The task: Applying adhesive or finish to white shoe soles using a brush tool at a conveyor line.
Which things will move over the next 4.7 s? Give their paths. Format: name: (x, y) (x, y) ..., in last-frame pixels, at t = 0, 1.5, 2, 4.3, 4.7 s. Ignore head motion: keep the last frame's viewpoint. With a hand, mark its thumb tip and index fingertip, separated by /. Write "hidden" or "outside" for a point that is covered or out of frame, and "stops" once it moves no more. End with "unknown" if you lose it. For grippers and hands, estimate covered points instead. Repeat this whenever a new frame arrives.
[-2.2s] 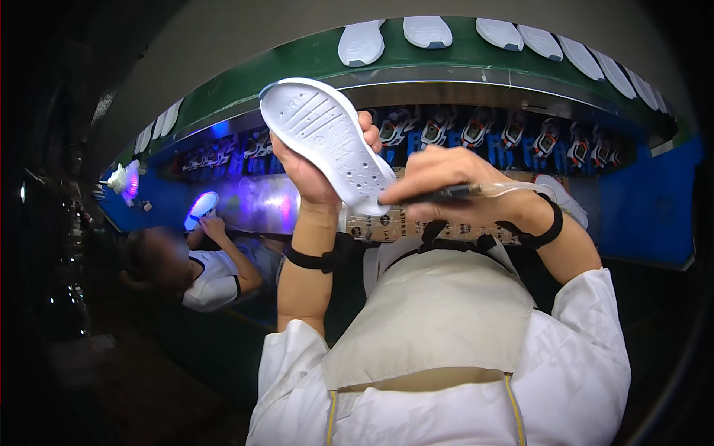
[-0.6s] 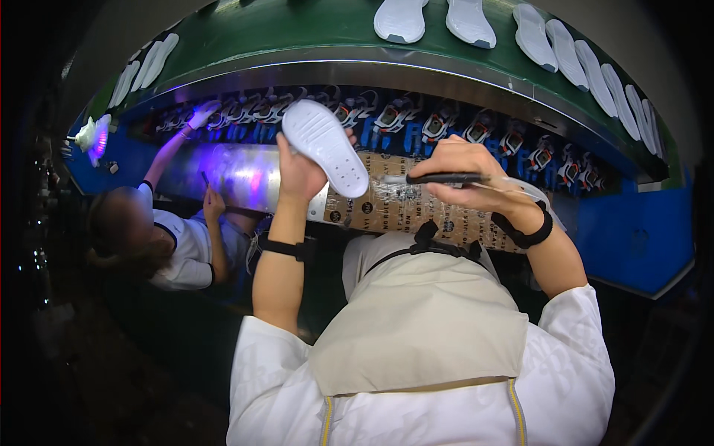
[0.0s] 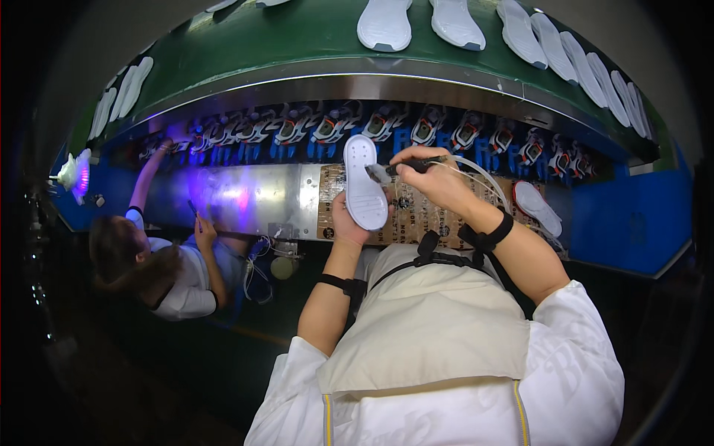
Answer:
black glue brush with feed tube: (411, 166) (400, 231) (421, 248) hidden (427, 155)
white shoe sole: (364, 183) (334, 150) (325, 127) hidden hidden
left hand: (347, 189)/(373, 176) (307, 161)/(351, 131) (279, 144)/(351, 112) (144, 154)/(135, 156) (134, 115)/(121, 115)
right hand: (402, 169)/(398, 165) (393, 246)/(372, 232) (416, 267)/(392, 260) (419, 183)/(419, 169) (420, 164)/(412, 149)

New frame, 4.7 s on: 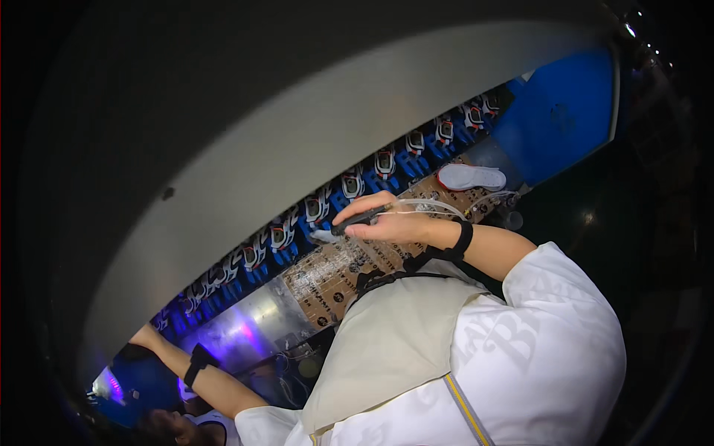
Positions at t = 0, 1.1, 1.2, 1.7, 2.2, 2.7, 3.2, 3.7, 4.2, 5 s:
black glue brush with feed tube: (351, 222) (336, 251) (342, 261) (347, 275) (356, 300) (354, 314) (351, 317) (373, 302) (351, 281) (318, 256)
white shoe sole: hidden (332, 278) (332, 278) (305, 285) (257, 292) (264, 279) (294, 264) (322, 274) (280, 306) (323, 281)
left hand: (123, 307)/(112, 311) (271, 276)/(293, 238) (270, 275)/(292, 238) (247, 287)/(273, 244) (205, 296)/(222, 251) (199, 264)/(258, 231) (249, 220)/(295, 221) (296, 226)/(326, 233) (245, 320)/(260, 288) (314, 301)/(329, 270)
right hand: (350, 233)/(337, 225) (339, 272)/(318, 264) (342, 279)/(321, 273) (351, 302)/(330, 299) (360, 321)/(338, 323) (355, 326)/(336, 328) (353, 315)/(334, 321) (372, 306)/(353, 310) (355, 287)/(338, 285) (314, 263)/(307, 254)

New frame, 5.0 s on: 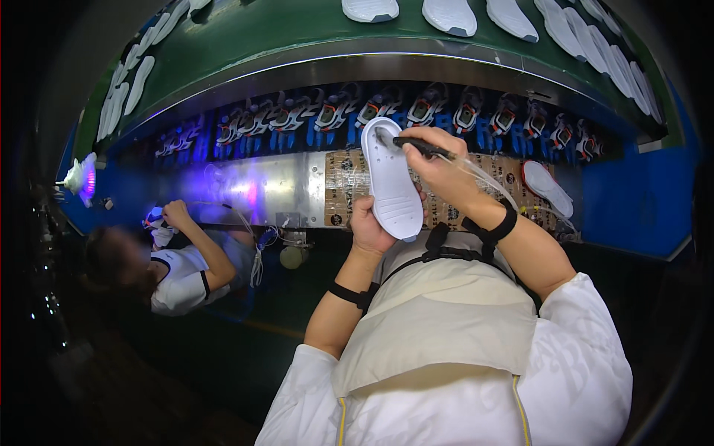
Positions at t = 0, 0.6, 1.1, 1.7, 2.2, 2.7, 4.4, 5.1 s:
black glue brush with feed tube: (417, 146) (408, 157) (377, 197) (390, 238) (405, 229) (401, 213) (422, 169) (461, 117)
white shoe sole: (392, 180) (377, 188) (348, 184) (323, 156) (331, 129) (361, 130) hidden hidden
left hand: (369, 194)/(403, 173) (350, 193)/(390, 177) (327, 198)/(359, 176) (296, 166)/(336, 137) (291, 137)/(346, 115) (322, 115)/(374, 122) (400, 145)/(434, 158) (474, 116)/(484, 112)
right hand: (409, 150)/(406, 138) (393, 163)/(389, 142) (368, 204)/(355, 188) (385, 253)/(364, 239) (404, 245)/(381, 233) (404, 232)/(379, 222) (418, 271)/(394, 264) (372, 248)/(369, 242)

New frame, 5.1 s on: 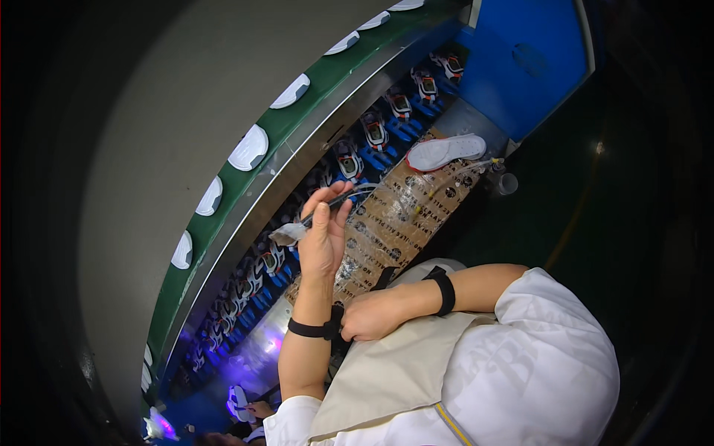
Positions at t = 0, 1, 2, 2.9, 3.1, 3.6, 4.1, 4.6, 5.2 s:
black glue brush with feed tube: (316, 214) (328, 312) (347, 317) (356, 325) (356, 326) (361, 327) (370, 330) (367, 323) (375, 329)
left hand: (321, 205)/(328, 189) (309, 306)/(323, 296) (330, 314)/(337, 300) (340, 322)/(346, 308) (340, 323)/(345, 309) (345, 325)/(349, 313) (354, 329)/(359, 318) (351, 322)/(354, 309) (360, 330)/(362, 316)
right hand: (358, 338)/(355, 333) (392, 43)/(401, 10) (353, 30)/(363, 18) (354, 33)/(366, 16) (355, 32)/(365, 12) (389, 120)/(383, 115) (365, 122)/(358, 116) (364, 117)/(364, 120) (350, 148)/(339, 149)

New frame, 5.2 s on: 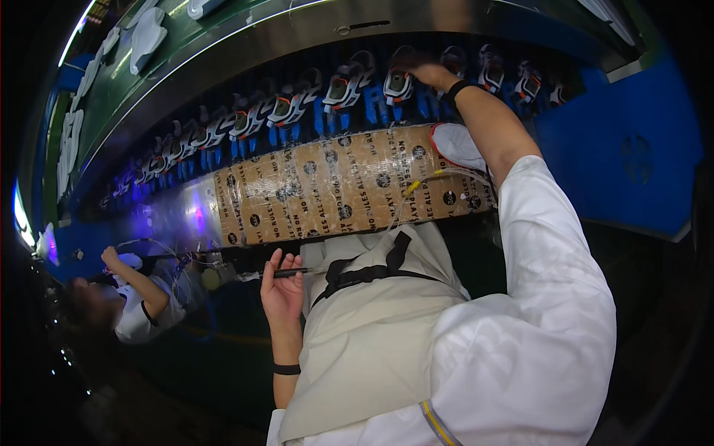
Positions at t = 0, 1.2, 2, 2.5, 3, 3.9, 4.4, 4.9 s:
black glue brush with feed tube: (281, 273) (293, 276) (298, 281) (301, 283) (305, 286) stops
left hand: (265, 262)/(278, 250) (282, 267)/(293, 252) (287, 273)/(298, 256) (289, 275)/(301, 259) (294, 278)/(305, 263) unknown
right hand: (400, 75)/(389, 68) (407, 59)/(403, 58) (424, 62)/(417, 56) (392, 63)/(391, 51) (366, 64)/(365, 61) (375, 60)/(369, 60) (310, 93)/(313, 79) (331, 72)/(329, 71)

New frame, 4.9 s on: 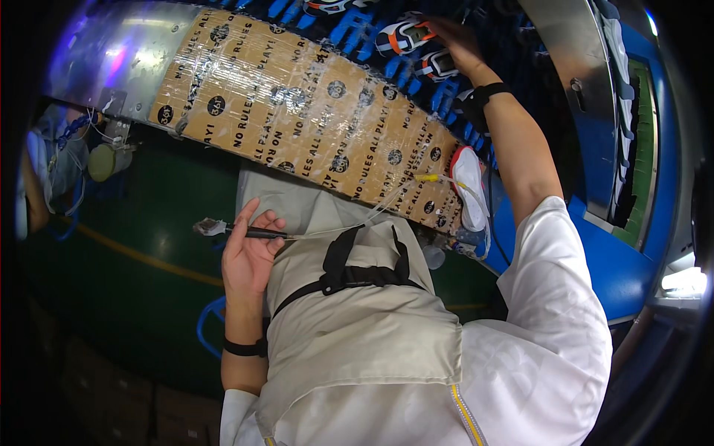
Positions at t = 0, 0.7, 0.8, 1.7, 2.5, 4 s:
black glue brush with feed tube: (247, 230) (247, 231) (247, 229) (241, 197) (248, 197) (243, 182)
white shoe sole: hidden hidden hidden (645, 142) (589, 26) hidden
white shoe sole: hidden hidden hidden hidden (632, 168) (610, 159)
right hand: (430, 22)/(422, 17) (436, 25)/(427, 21) (435, 25)/(427, 22) (631, 129)/(653, 135) (580, 35)/(598, 39) (599, 159)/(629, 163)

